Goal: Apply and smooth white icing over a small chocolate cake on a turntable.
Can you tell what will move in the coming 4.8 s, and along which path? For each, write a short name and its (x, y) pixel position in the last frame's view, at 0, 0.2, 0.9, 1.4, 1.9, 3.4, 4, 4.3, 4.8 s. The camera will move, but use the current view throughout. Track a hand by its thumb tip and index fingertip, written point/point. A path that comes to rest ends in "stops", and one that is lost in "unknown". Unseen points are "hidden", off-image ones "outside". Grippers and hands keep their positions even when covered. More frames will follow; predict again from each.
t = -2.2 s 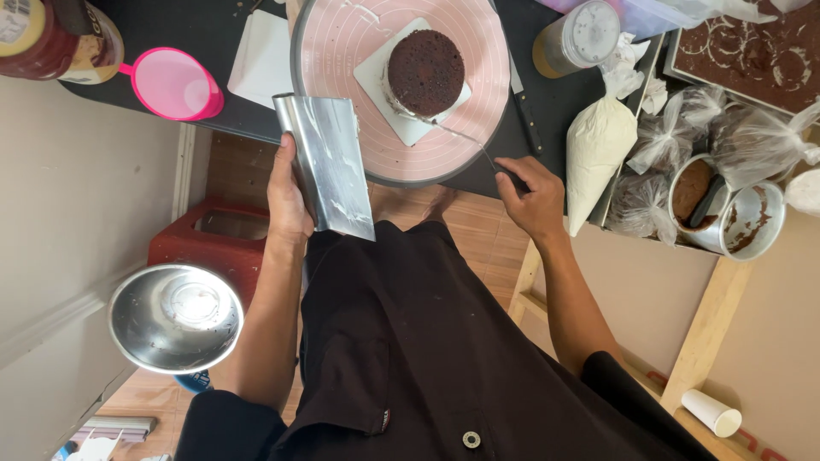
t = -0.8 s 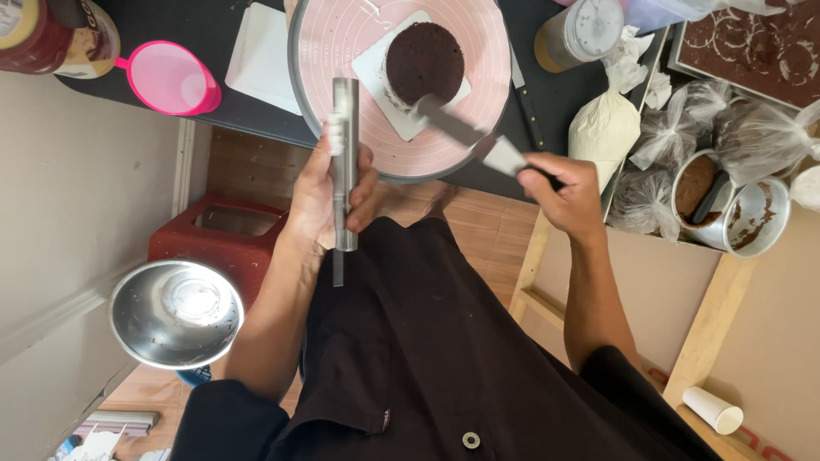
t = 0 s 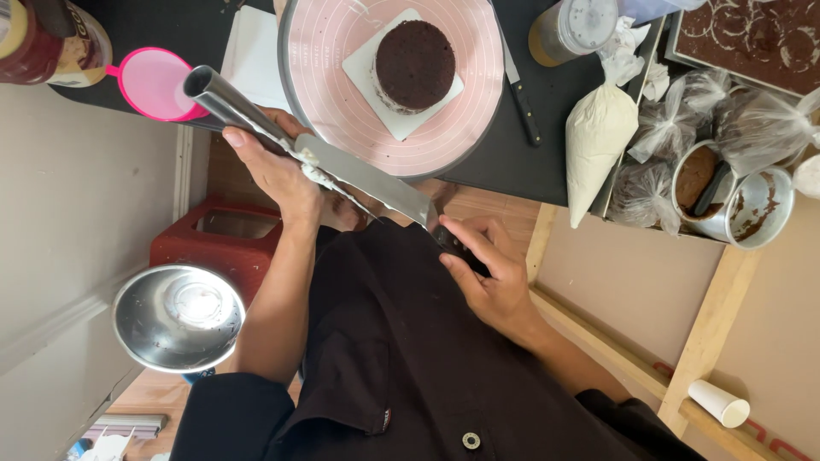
metal bench scraper: (272, 136) (274, 136) (345, 153) (336, 150) (348, 140) (310, 166) (312, 164) (316, 162) (308, 147)
offset spatula with black handle: (397, 196) (403, 191) (452, 181) (491, 163) (461, 164) (458, 134) (460, 135) (463, 129) (480, 117)
left hand: (226, 135)/(279, 126) (230, 148)/(274, 126) (295, 122)/(325, 141) (286, 125)/(317, 133) (303, 129)/(308, 143) (267, 146)/(301, 126) (269, 143)/(308, 125) (271, 141)/(314, 126) (255, 133)/(299, 112)
right hand: (443, 259)/(444, 219) (442, 261)/(448, 221) (502, 201)/(503, 185) (531, 192)/(534, 173) (500, 198)/(511, 167) (487, 171)/(493, 150) (492, 171)/(495, 156) (495, 165)/(499, 152) (511, 161)/(514, 145)

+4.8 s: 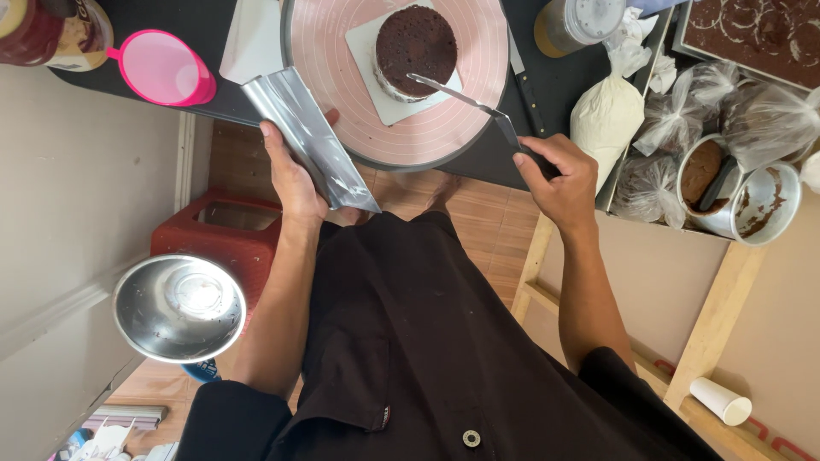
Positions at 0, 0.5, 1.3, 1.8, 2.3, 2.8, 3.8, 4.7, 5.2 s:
metal bench scraper: (311, 141) (326, 156) (326, 150) (323, 155) (320, 153) (330, 149) (321, 151) (283, 151) (264, 156)
offset spatula with black handle: (487, 110) (476, 125) (472, 126) (474, 127) (469, 129) (486, 131) (565, 97) (524, 134) (510, 154)
piping bag of white icing: (605, 122) (605, 122) (605, 122) (605, 122) (605, 122) (605, 122) (605, 122) (605, 122) (646, 123)
pink cake turntable: (395, 60) (395, 59) (396, 60) (394, 59) (397, 69) (399, 68) (409, 73) stops
small chocolate cake on white board: (415, 51) (412, 52) (412, 53) (412, 53) (414, 62) (417, 63) (432, 76) stops
left hand: (258, 127)/(303, 105) (282, 131)/(333, 120) (280, 132)/(333, 127) (278, 139)/(326, 133) (274, 131)/(320, 115) (281, 130)/(317, 116) (272, 123)/(314, 120) (244, 141)/(265, 120) (226, 148)/(241, 128)
right hand: (518, 156)/(522, 139) (508, 164)/(511, 150) (502, 163)/(506, 150) (503, 164)/(505, 151) (494, 165)/(499, 150) (511, 165)/(516, 152) (594, 140)/(586, 126) (520, 159)/(533, 133) (627, 79)/(655, 80)

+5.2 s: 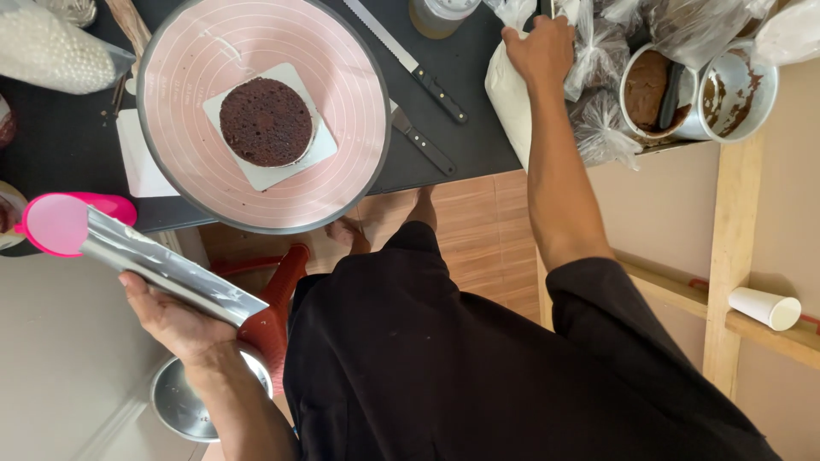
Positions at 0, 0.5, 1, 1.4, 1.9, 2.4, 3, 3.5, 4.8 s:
metal bench scraper: (170, 266) (174, 257) (178, 237) (178, 256) (189, 323) (192, 347) (189, 334) (197, 324) (181, 313)
piping bag of white icing: (511, 92) (514, 105) (578, 196) (663, 276) (465, 185) (349, 137) (361, 128) (447, 86) (560, 117)
left hand: (119, 284)/(140, 248) (125, 273)/(143, 237) (131, 246)/(157, 203) (124, 276)/(150, 219) (138, 357)/(159, 301) (148, 386)/(168, 329) (145, 372)/(166, 317) (149, 360)/(168, 304) (141, 332)/(176, 299)
right hand: (511, 26)/(540, 14) (508, 54)/(530, 55) (615, 177)/(593, 177) outside/(765, 279) (808, 6)/(701, 46) outside outside outside (599, 33)/(585, 56)

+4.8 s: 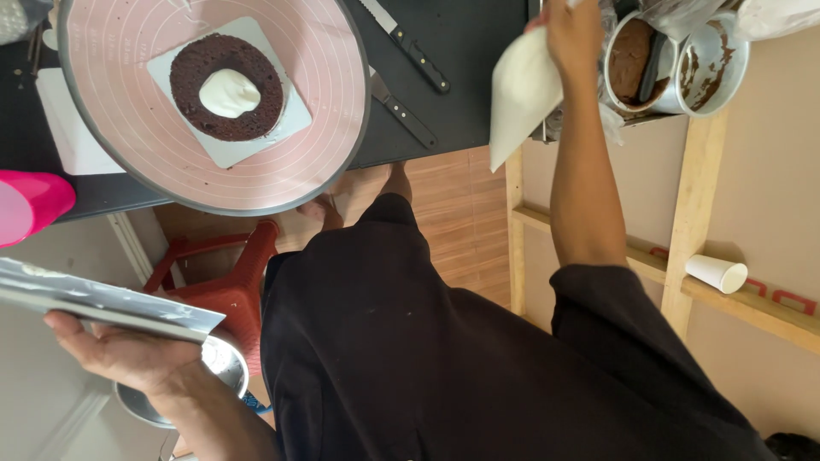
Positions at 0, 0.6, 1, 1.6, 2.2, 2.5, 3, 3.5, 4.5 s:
metal bench scraper: (102, 301) (125, 279) (106, 249) (115, 245) (95, 250) (94, 243) (98, 238) (126, 253) (115, 244)
offset spatula with black handle: (391, 102) (391, 102) (387, 106) (395, 73) (301, 108) (292, 157) (306, 117) (311, 106) (266, 100)
piping bag of white icing: (525, 87) (470, 52) stops
pink cake turntable: (213, 74) (213, 74) (217, 78) (212, 75) (198, 78) stops
small chocolate cake on white board: (227, 87) (227, 87) (214, 79) (213, 64) (194, 59) (194, 58) (183, 46) (166, 41) (156, 59)
left hand: (50, 324)/(98, 285) (62, 290)/(141, 253) (39, 267)/(126, 217) (48, 254)/(136, 220) (25, 259)/(117, 227) (24, 254)/(113, 228) (29, 254)/(114, 232) (50, 255)/(136, 243) (43, 260)/(96, 219)
right hand: outside/(553, 21) (478, 8)/outside (394, 131)/(402, 108) (421, 135)/(425, 101) (363, 134)/(343, 99) (354, 171)/(331, 140) (366, 149)/(350, 111) (366, 136)/(352, 99) (334, 125)/(316, 89)

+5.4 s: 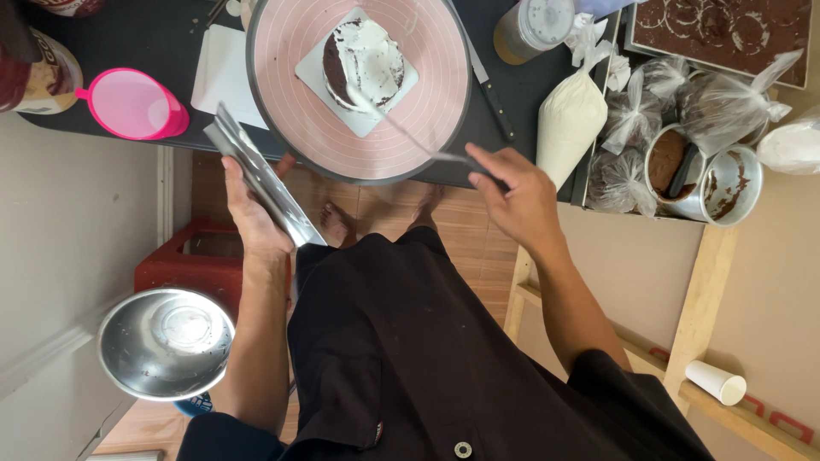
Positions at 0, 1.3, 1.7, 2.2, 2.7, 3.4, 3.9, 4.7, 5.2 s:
metal bench scraper: (264, 179) (291, 182) (277, 170) (293, 179) (284, 180) (260, 177) (277, 182) (261, 171) (265, 180)
offset spatula with black handle: (427, 150) (451, 128) (406, 149) (446, 143) (454, 126) (460, 154) (465, 133) (441, 124) (446, 135)
pink cake turntable: (359, 74) (361, 72) (362, 74) (367, 80) (366, 84) (361, 94) stops
small chocolate cake on white board: (363, 64) (377, 68) (381, 70) (391, 71) (392, 70) (387, 71) (384, 65) stops
left hand: (222, 166)/(254, 146) (249, 161)/(292, 156) (232, 160)/(275, 149) (252, 163)/(284, 156) (242, 164)/(287, 160) (215, 171)/(253, 152) (234, 170)/(268, 157) (216, 165)/(249, 145) (222, 171)/(257, 156)
right hand: (474, 175)/(471, 145) (485, 166)/(491, 137) (446, 185)/(447, 155) (481, 176)/(484, 149) (490, 161)/(493, 132) (503, 189)/(506, 161) (504, 174)/(508, 147) (481, 157)/(483, 129) (486, 170)/(489, 141)

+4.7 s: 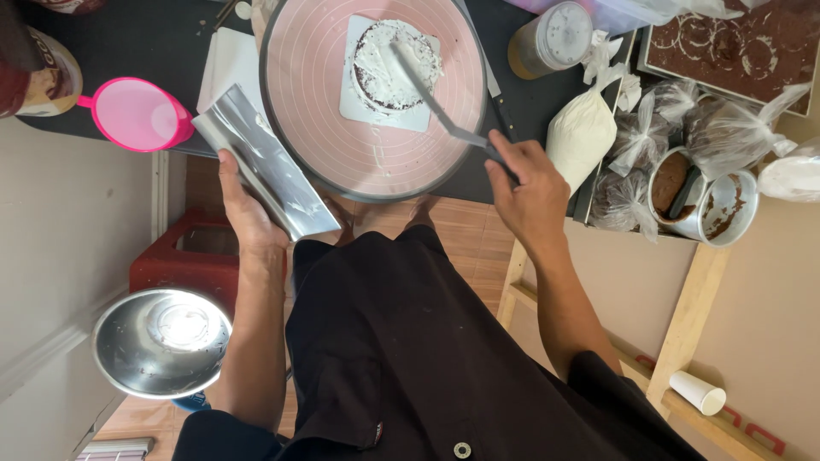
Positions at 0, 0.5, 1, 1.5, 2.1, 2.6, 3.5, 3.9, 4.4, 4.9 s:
metal bench scraper: (265, 165) (269, 175) (270, 178) (291, 187) (281, 174) (271, 168) (286, 172) (287, 170) (299, 180) (282, 169)
offset spatula with black handle: (451, 127) (456, 137) (447, 140) (413, 166) (408, 170) (447, 122) (452, 130) (415, 154) (423, 124) (450, 120)
small chocolate cake on white board: (395, 65) (390, 66) (379, 64) (377, 73) (381, 81) (384, 88) (397, 83) (403, 75) (395, 69) (399, 65)
left hand: (220, 157)/(253, 137) (226, 164)/(261, 149) (225, 167)/(270, 157) (250, 167)/(291, 162) (238, 163)/(271, 151) (229, 156)/(261, 142) (244, 162)/(272, 148) (243, 159)/(275, 145) (256, 166)/(289, 154) (237, 163)/(268, 146)
right hand: (490, 162)/(493, 134) (495, 175)/(499, 146) (482, 178)/(488, 148) (461, 191)/(460, 162) (453, 194)/(451, 166) (487, 156)/(488, 128) (491, 167)/(495, 140) (462, 183)/(464, 154) (469, 153)/(468, 125) (488, 176)/(486, 152)

